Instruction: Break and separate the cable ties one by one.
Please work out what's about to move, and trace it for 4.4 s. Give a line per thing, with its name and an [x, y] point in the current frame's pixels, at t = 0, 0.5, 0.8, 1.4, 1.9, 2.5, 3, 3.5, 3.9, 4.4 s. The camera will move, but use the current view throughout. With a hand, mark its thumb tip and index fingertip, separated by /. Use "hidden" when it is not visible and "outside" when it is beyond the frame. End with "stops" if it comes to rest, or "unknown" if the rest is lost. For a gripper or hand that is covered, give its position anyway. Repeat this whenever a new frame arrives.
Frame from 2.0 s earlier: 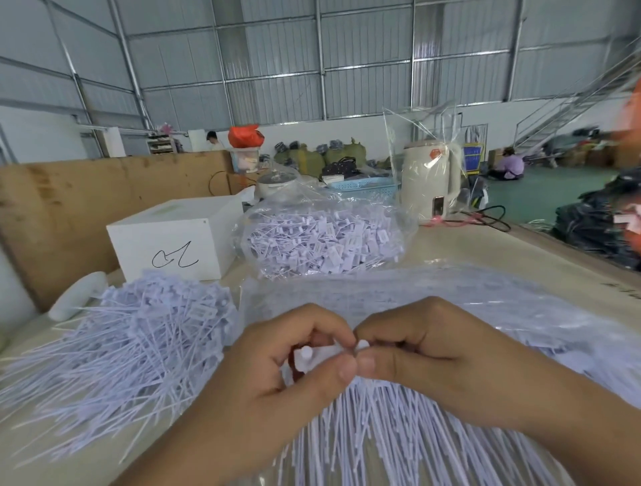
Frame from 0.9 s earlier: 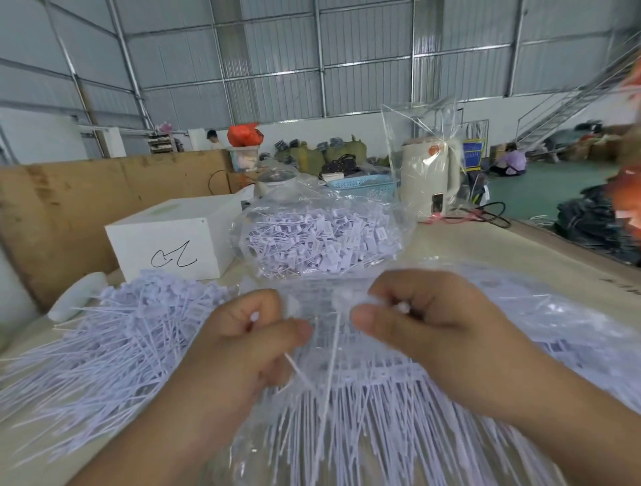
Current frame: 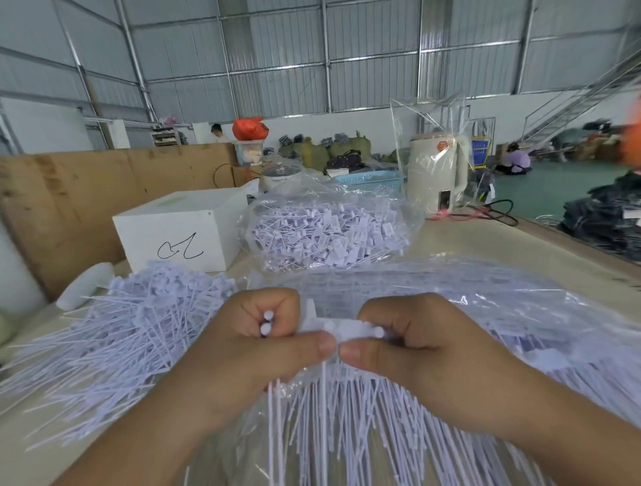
bunch of white cable ties: [320, 336] [326, 330] [327, 336] [330, 327] [317, 359] [334, 341] [337, 340] [325, 342] [312, 347] [327, 355]
left hand: [335, 359]/[266, 359] [340, 347]/[275, 360] [352, 336]/[298, 359] [351, 290]/[300, 338] [322, 274]/[287, 328] [336, 306]/[327, 335] [343, 352]/[283, 353] [361, 352]/[363, 312] [328, 320]/[343, 321] [356, 357]/[371, 356]
right hand: [337, 347]/[384, 364] [345, 337]/[353, 341] [340, 325]/[372, 361] [345, 303]/[362, 346] [363, 293]/[388, 349] [347, 320]/[381, 362] [351, 318]/[392, 362] [335, 318]/[358, 373] [394, 330]/[367, 294] [349, 359]/[335, 264]

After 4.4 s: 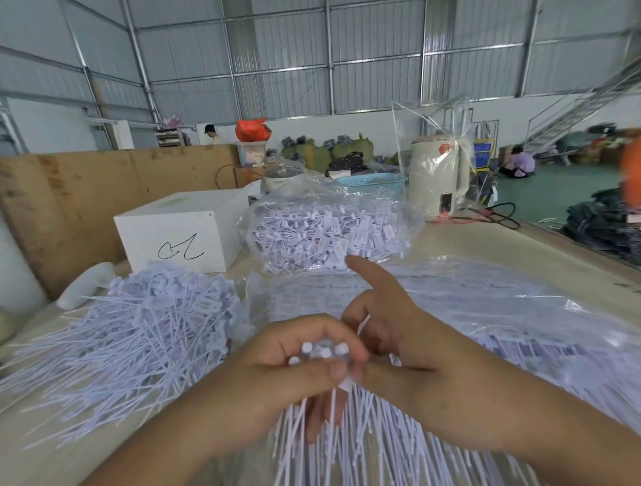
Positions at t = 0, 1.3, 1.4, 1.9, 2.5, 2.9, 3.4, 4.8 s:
bunch of white cable ties: [322, 361] [318, 362] [309, 356] [318, 326] [306, 346] [314, 340] [319, 364] [320, 367]
left hand: [352, 363]/[368, 362] [356, 388]/[373, 368] [354, 374]/[348, 367] [337, 311]/[322, 319] [314, 321]/[284, 333] [340, 364]/[342, 347] [363, 408]/[355, 382] [337, 384]/[352, 368]
right hand: [345, 365]/[332, 268] [338, 363]/[348, 361] [349, 359]/[385, 374] [344, 308]/[366, 339] [338, 315]/[362, 342] [352, 348]/[340, 293] [339, 375]/[327, 329] [344, 400]/[365, 403]

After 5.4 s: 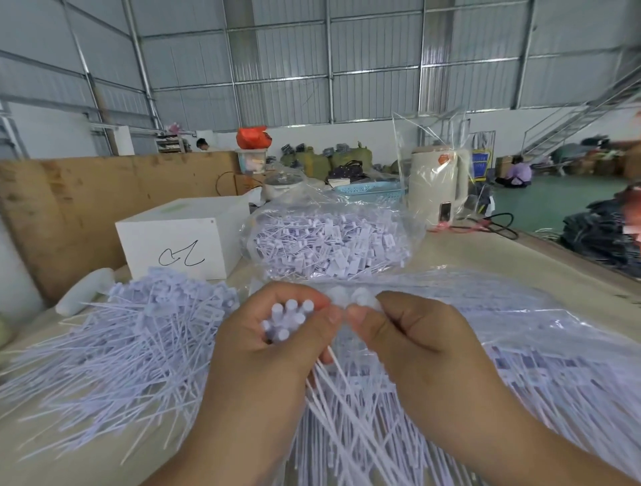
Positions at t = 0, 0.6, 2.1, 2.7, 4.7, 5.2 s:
bunch of white cable ties: [311, 326] [317, 389] [323, 363] [318, 375] hidden hidden
left hand: [356, 319]/[323, 310] [342, 414]/[361, 396] [362, 387]/[368, 351] [334, 406]/[358, 369] unknown
right hand: [362, 305]/[385, 343] [339, 428]/[353, 389] [355, 386]/[339, 304] [361, 374]/[395, 385] unknown

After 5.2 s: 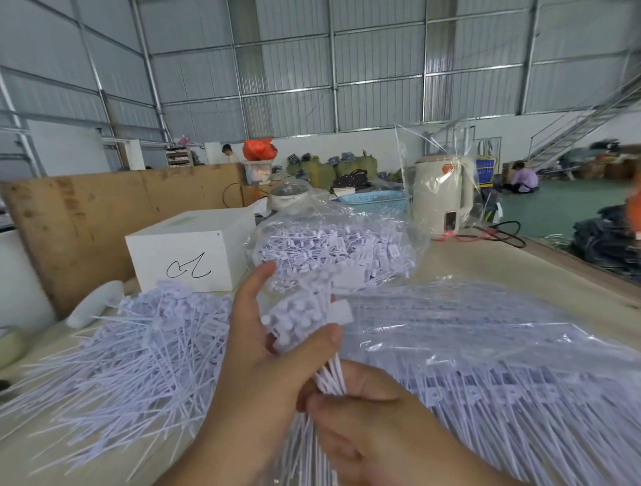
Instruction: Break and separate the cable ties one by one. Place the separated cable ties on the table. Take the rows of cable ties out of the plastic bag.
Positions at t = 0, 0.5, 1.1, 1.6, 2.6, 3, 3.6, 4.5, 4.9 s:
rows of white cable ties: hidden hidden hidden hidden [359, 357] [354, 358] [331, 356] [360, 363] [348, 357]
large clear plastic bag of cable tie rows: [443, 331] [443, 331] [443, 331] [441, 335] [470, 332] [459, 318] [451, 325] [466, 323] [466, 323]

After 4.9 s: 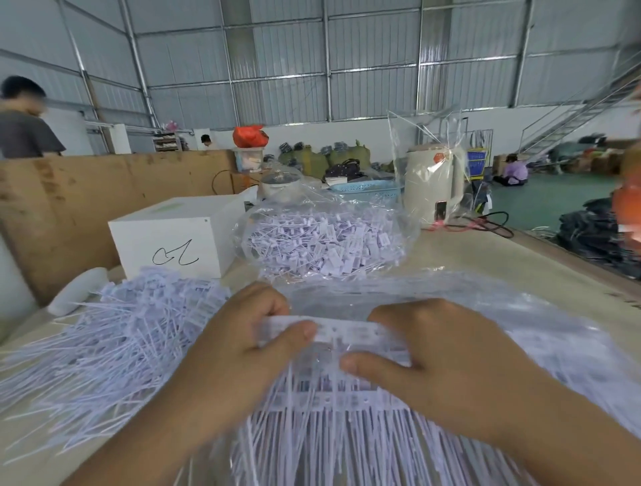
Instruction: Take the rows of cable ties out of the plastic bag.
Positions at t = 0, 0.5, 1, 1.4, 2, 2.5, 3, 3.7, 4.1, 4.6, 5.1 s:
rows of white cable ties: [335, 339] [360, 339] [305, 303] [306, 309] [380, 299] [343, 305] [332, 338] [337, 342] [332, 337] [345, 354] [331, 348]
left hand: [321, 328]/[288, 334] [351, 352]/[344, 346] [235, 264]/[219, 302] [219, 253]/[204, 285] [312, 321]/[290, 353] [341, 327]/[362, 295] [300, 327]/[330, 285] [320, 347]/[299, 361] [358, 371]/[290, 366] [358, 360]/[356, 346] [362, 396]/[305, 366]
right hand: [344, 361]/[388, 351] [353, 345]/[351, 303] [378, 297]/[386, 304] [375, 338]/[414, 351] [410, 322]/[373, 281] [370, 298]/[349, 274] [366, 339]/[352, 334] [355, 336]/[378, 352] [326, 347]/[351, 368] [343, 377]/[332, 316] [343, 345]/[399, 367]

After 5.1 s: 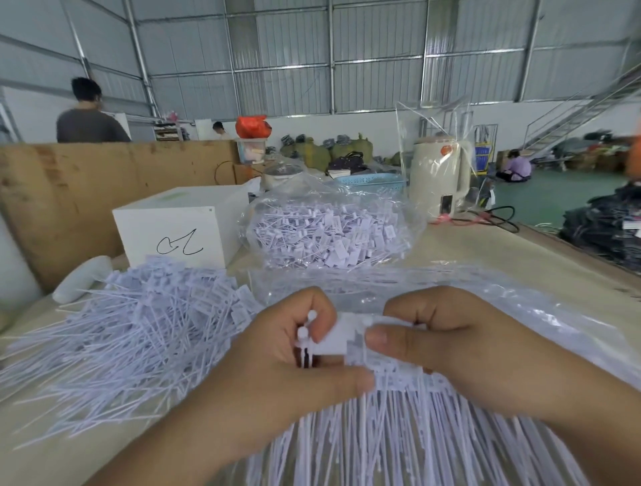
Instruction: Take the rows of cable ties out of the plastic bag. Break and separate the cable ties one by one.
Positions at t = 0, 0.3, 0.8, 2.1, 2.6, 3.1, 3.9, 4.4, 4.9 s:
rows of white cable ties: [346, 338] [334, 312] [349, 336] [310, 334] [348, 355] [355, 378] [348, 333] [344, 341] [312, 319]
left hand: [377, 386]/[321, 355] [359, 326]/[309, 330] [372, 360]/[359, 352] [363, 336]/[307, 351] [357, 322]/[394, 318] [358, 363]/[376, 373] [357, 368]/[362, 326] [356, 373]/[356, 356] [337, 312]/[335, 313]
right hand: [358, 335]/[413, 359] [340, 299]/[380, 340] [344, 338]/[365, 344] [410, 246]/[452, 298] unknown

